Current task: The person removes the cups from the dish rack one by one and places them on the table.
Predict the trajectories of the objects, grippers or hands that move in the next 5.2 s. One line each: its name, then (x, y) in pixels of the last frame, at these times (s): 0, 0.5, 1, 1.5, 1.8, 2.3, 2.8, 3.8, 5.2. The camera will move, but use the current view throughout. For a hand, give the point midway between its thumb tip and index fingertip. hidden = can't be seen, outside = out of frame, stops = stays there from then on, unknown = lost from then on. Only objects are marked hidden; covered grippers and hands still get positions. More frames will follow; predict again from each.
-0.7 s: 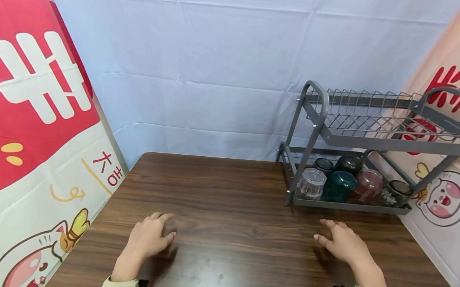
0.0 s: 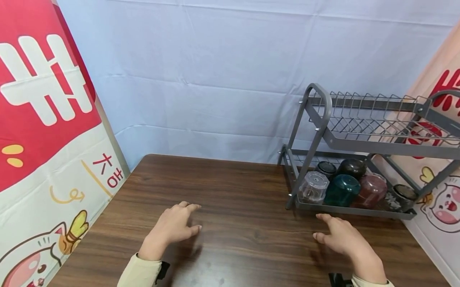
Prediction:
left hand: (206, 216) (217, 215) (230, 216) (243, 218) (251, 218) (258, 216) (264, 214) (277, 214) (278, 206)
right hand: (319, 225) (321, 215) (324, 203) (323, 195) (323, 190) (319, 183) (316, 179) (312, 179) (315, 176)

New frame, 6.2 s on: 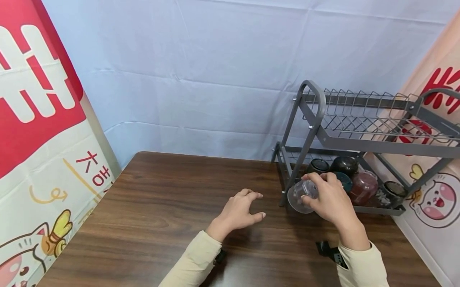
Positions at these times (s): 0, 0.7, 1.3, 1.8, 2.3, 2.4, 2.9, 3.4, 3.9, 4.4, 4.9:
clear faceted glass: (303, 196) (299, 198) (291, 198) (283, 200) (277, 202) (276, 203) (273, 204) (269, 204) (263, 201) (257, 196) (251, 190)
left hand: (269, 204) (265, 202) (266, 200) (267, 196) (267, 193) (266, 193) (266, 194) (262, 195) (263, 192) (262, 188) (258, 184)
right hand: (308, 188) (309, 196) (307, 197) (303, 199) (296, 200) (294, 201) (292, 201) (289, 201) (286, 202) (289, 203) (294, 203)

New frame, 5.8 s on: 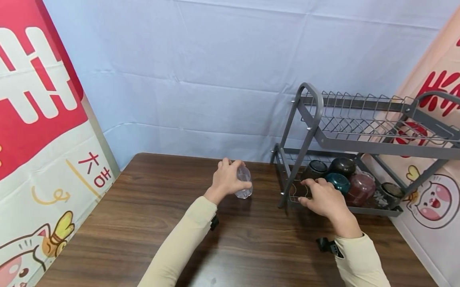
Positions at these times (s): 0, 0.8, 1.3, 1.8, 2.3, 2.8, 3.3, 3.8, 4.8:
teal cup: (338, 184) (338, 184) (338, 184) (338, 184) (327, 190) (327, 188) (329, 186) (327, 183) (321, 189)
left hand: (253, 175) (250, 170) (250, 170) (248, 172) (248, 172) (248, 171) (248, 174) (247, 178) (244, 185)
right hand: (306, 191) (316, 179) (323, 177) (326, 176) (330, 179) (330, 177) (332, 175) (328, 177) (320, 184)

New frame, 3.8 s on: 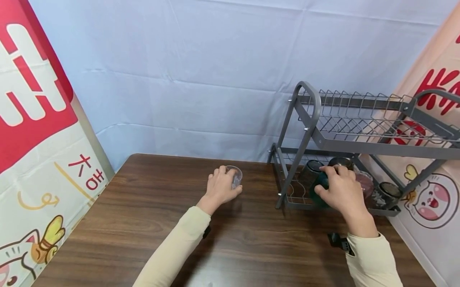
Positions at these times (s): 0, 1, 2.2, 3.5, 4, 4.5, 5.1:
teal cup: (321, 191) (311, 200) (292, 206) (261, 210) (256, 209) (251, 208) (234, 207)
left hand: (244, 179) (241, 185) (245, 199) (251, 204) (249, 204) (246, 202) (236, 200)
right hand: (326, 177) (317, 185) (300, 194) (280, 197) (277, 197) (273, 203) (282, 214)

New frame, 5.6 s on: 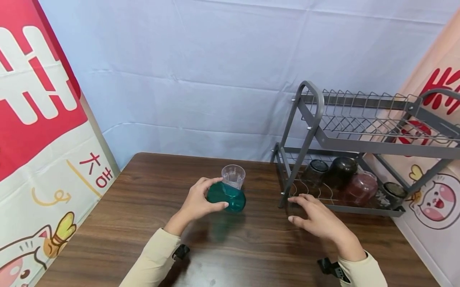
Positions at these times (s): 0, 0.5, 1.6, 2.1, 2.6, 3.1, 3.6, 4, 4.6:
teal cup: (226, 198) (224, 197) (215, 191) (211, 185) (212, 180) (214, 178) (215, 177) (215, 177) (212, 175)
left hand: (231, 191) (231, 192) (223, 182) (218, 176) (220, 171) (221, 170) (223, 168) stops
right hand: (294, 208) (297, 203) (307, 189) (309, 180) (311, 171) (313, 166) (313, 166) (314, 165) (316, 163)

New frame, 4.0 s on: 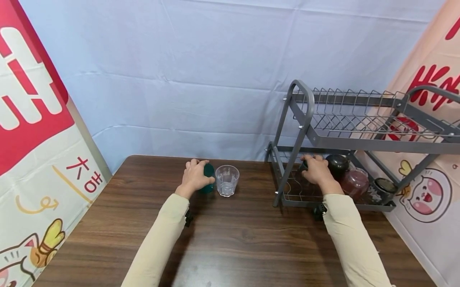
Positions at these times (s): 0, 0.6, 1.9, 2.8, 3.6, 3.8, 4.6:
smoky grey glass: (303, 169) (304, 167) (304, 180) (303, 188) (293, 194) (284, 198) (273, 197)
left hand: (217, 169) (217, 168) (222, 181) (229, 192) (239, 202) (243, 202) (251, 202)
right hand: (307, 164) (309, 161) (310, 176) (309, 184) (295, 190) (291, 192) (281, 194)

